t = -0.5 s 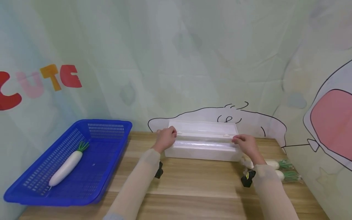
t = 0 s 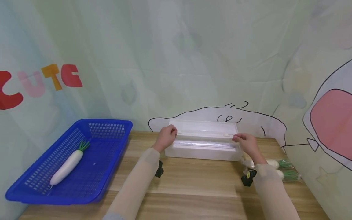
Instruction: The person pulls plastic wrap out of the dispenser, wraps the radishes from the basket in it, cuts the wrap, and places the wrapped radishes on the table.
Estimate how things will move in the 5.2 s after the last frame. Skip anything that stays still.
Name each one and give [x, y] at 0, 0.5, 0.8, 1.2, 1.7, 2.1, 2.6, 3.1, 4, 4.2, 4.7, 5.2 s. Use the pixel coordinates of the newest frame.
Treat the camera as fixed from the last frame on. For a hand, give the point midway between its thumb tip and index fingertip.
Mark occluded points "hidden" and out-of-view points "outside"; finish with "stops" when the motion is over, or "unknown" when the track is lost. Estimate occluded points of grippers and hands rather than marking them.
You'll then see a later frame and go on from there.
clear plastic wrap sheet: [205, 139] [205, 139] [206, 139] [206, 138] [206, 137] [206, 136] [206, 136] [207, 134] [208, 133] [208, 132] [207, 131] [208, 128]
left hand: [170, 132] [170, 132] [170, 132] [170, 131] [170, 129] [170, 127] [169, 126] [169, 123] [169, 119] [169, 118] [168, 115] [168, 112]
right hand: [226, 137] [227, 136] [227, 136] [228, 135] [229, 133] [230, 131] [231, 129] [232, 127] [234, 123] [234, 122] [235, 119] [236, 116]

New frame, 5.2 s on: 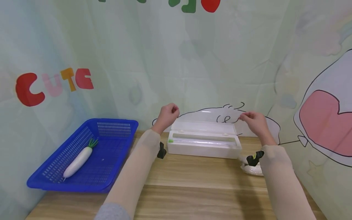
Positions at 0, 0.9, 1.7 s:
left hand: [172, 111] [172, 106] [173, 103]
right hand: [233, 115] [235, 110] [237, 107]

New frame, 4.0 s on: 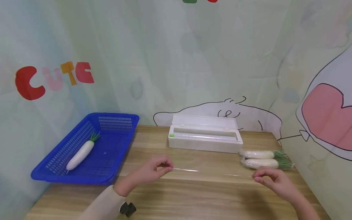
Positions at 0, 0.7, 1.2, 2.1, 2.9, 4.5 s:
white radish with green leaves: [83, 153] [83, 153] [83, 153] [83, 153] [83, 153] [87, 147]
clear plastic wrap sheet: [210, 156] [208, 164] [207, 167] [205, 170] stops
left hand: [166, 168] [167, 189] [166, 193] [130, 145] [74, 146] [76, 151]
right hand: [246, 177] [239, 191] [234, 194] [232, 194] stops

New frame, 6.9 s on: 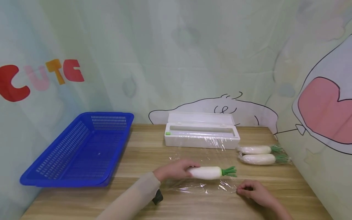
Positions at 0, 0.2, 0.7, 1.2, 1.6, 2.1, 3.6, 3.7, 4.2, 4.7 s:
left hand: [190, 171] [190, 173] [190, 174] [188, 173] [180, 168] [165, 188] [164, 170] [163, 169] [164, 168] [165, 171]
right hand: [230, 190] [230, 190] [231, 189] [232, 188] [232, 188] [232, 188] [229, 170] [228, 169] [227, 170] [225, 172]

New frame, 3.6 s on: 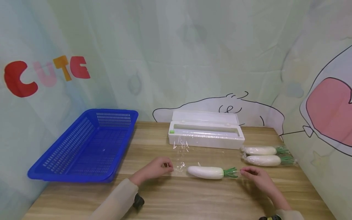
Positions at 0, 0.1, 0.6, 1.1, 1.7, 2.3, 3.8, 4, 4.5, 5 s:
white radish with green leaves: [209, 172] [209, 172] [209, 172] [209, 172] [209, 172] [209, 173] [208, 164] [208, 163] [207, 161] [207, 159]
clear plastic wrap sheet: [206, 159] [207, 159] [206, 158] [205, 159] [206, 159] [207, 160] [207, 154] [207, 153] [206, 151] [206, 150]
left hand: [167, 169] [167, 168] [167, 166] [168, 169] [168, 169] [188, 166] [196, 164] [195, 162] [196, 161] [195, 157]
right hand: [233, 170] [232, 170] [230, 170] [229, 172] [233, 172] [226, 165] [204, 163] [204, 162] [204, 160] [203, 157]

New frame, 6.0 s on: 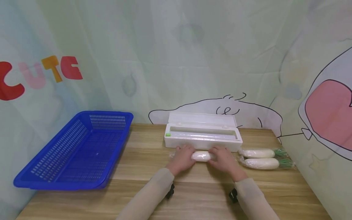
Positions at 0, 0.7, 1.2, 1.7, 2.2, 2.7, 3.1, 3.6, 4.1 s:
small green sliding cutter: [168, 134] [168, 134] [168, 134] [168, 135] [167, 136] [169, 135] [171, 135] [171, 135] [194, 136]
left hand: [189, 156] [187, 153] [167, 136] [164, 133] stops
right hand: [202, 156] [201, 154] [184, 136] [163, 132] [162, 134] [165, 135] [167, 136] [169, 137] [190, 137]

